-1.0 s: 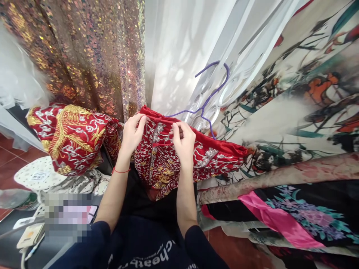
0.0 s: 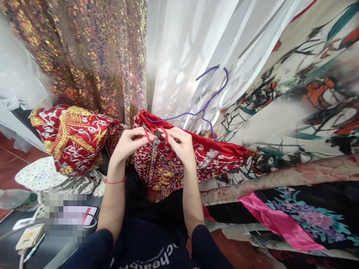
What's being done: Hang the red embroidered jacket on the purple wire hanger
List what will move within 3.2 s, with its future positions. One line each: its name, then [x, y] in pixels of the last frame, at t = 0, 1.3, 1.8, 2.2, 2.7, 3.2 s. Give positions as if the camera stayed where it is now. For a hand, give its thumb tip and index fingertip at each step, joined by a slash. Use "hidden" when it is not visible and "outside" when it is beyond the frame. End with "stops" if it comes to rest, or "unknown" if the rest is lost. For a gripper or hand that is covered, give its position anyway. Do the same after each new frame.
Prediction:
red embroidered drawstring skirt: [177, 158] [178, 158] [178, 156] [178, 158] [175, 161] [161, 171]
left hand: [151, 136]/[150, 138] [143, 120]/[142, 121] [139, 114]/[138, 114] [138, 118]/[137, 118] [145, 117]/[145, 113] [142, 127]/[141, 117]
right hand: [162, 136]/[155, 133] [175, 128]/[172, 128] [178, 132]/[175, 131] [177, 135]/[174, 133] [212, 140]/[219, 135] [199, 134]/[206, 130]

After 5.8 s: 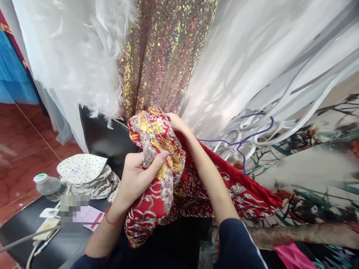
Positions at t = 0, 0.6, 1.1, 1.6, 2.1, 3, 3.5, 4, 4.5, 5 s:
red and gold embroidered jacket: [157, 161] [153, 146] [157, 160] [154, 164] [149, 174] [152, 172] [175, 158] [172, 176] [180, 179] [199, 174]
purple wire hanger: [240, 143] [240, 143] [240, 143] [240, 143] [240, 143] [240, 143] [240, 143] [240, 143] [248, 145] [243, 145]
left hand: [164, 154]/[146, 174] [162, 155]/[144, 167] [158, 151]/[143, 160] [159, 151]/[145, 160] [159, 155]/[154, 153] [148, 157]/[147, 164] [191, 131]/[186, 133] [200, 148]/[189, 151] [210, 145]/[199, 149] [249, 138]/[241, 150]
right hand: [159, 121]/[159, 123] [182, 98]/[177, 95] [202, 109]/[199, 101] [192, 130]/[191, 133] [189, 133]/[189, 137] unknown

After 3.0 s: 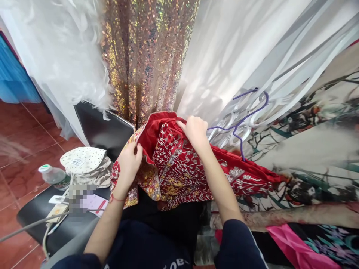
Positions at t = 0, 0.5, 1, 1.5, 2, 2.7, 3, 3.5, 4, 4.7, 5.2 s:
red and gold embroidered jacket: [145, 161] [166, 146] [162, 163] [168, 165] [184, 159] [179, 144] [179, 146] [174, 145] [160, 146] [170, 147] [178, 144]
left hand: [139, 146]/[140, 153] [179, 117]/[175, 119] [189, 134]/[179, 138] [197, 129]/[186, 135] [234, 117]/[227, 131] [182, 159]/[172, 155] [175, 176]/[165, 159] [156, 143]/[158, 137] [159, 123]/[157, 112] [182, 123]/[184, 126] [227, 152]/[233, 148]

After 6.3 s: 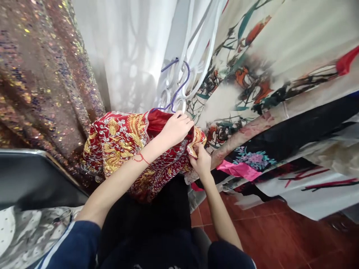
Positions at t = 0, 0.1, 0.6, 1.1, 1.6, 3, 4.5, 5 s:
red and gold embroidered jacket: [132, 142] [129, 142] [135, 138] [136, 137] [136, 143] [167, 149] [160, 157] [156, 155]
left hand: [188, 126]/[188, 127] [188, 124]/[189, 124] [185, 123]/[187, 121] [189, 123]/[185, 122] [189, 124]/[185, 119] [158, 154]/[157, 156] [131, 164]/[128, 172] [166, 177]/[163, 185]
right hand: [192, 154]/[191, 146] [190, 152]/[190, 144] [190, 163]/[189, 148] [200, 176]/[200, 171] [189, 184]/[186, 190] [215, 155]/[217, 152] [178, 138]/[188, 140] [182, 132]/[187, 137]

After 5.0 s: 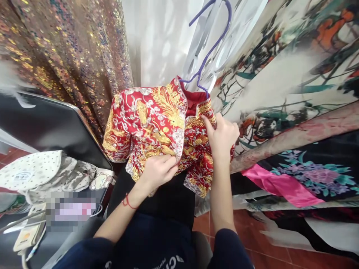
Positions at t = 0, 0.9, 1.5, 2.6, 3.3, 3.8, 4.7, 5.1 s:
red and gold embroidered jacket: [168, 134] [169, 131] [168, 127] [171, 125] stops
left hand: [173, 159]/[168, 167] [154, 158]/[151, 161] [149, 164]/[147, 164] [152, 173]/[147, 174] [154, 176]/[153, 175] [154, 174]/[152, 177] [157, 174]/[155, 176] [156, 175]/[154, 173]
right hand: [203, 114]/[210, 124] [155, 170]/[154, 171] [158, 172]/[161, 169] [156, 177]/[159, 170] [156, 177]/[158, 171] [156, 178]/[158, 171] [157, 176]/[160, 169] [156, 175]/[160, 168]

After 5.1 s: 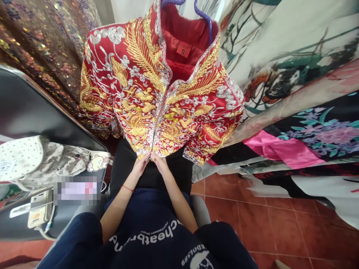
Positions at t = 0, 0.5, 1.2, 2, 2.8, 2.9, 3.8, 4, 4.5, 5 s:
red and gold embroidered jacket: [163, 97] [163, 99] [163, 98] [164, 99] [163, 100] [162, 99] [158, 103] [158, 105] stops
left hand: [151, 153]/[149, 152] [150, 154]/[147, 149] [152, 155]/[151, 151] [152, 156]/[150, 154] [152, 139]/[151, 141] [154, 136]/[154, 139] [155, 134]/[153, 140] [155, 135]/[152, 141] [155, 132]/[152, 136] [165, 71]/[173, 63]
right hand: [151, 154]/[155, 146] [150, 152]/[152, 148] [152, 152]/[150, 159] [150, 149]/[152, 157] [153, 135]/[151, 141] [155, 132]/[152, 138] [160, 87]/[150, 92] [159, 89]/[151, 93] [165, 82]/[165, 107] [161, 91]/[164, 105]

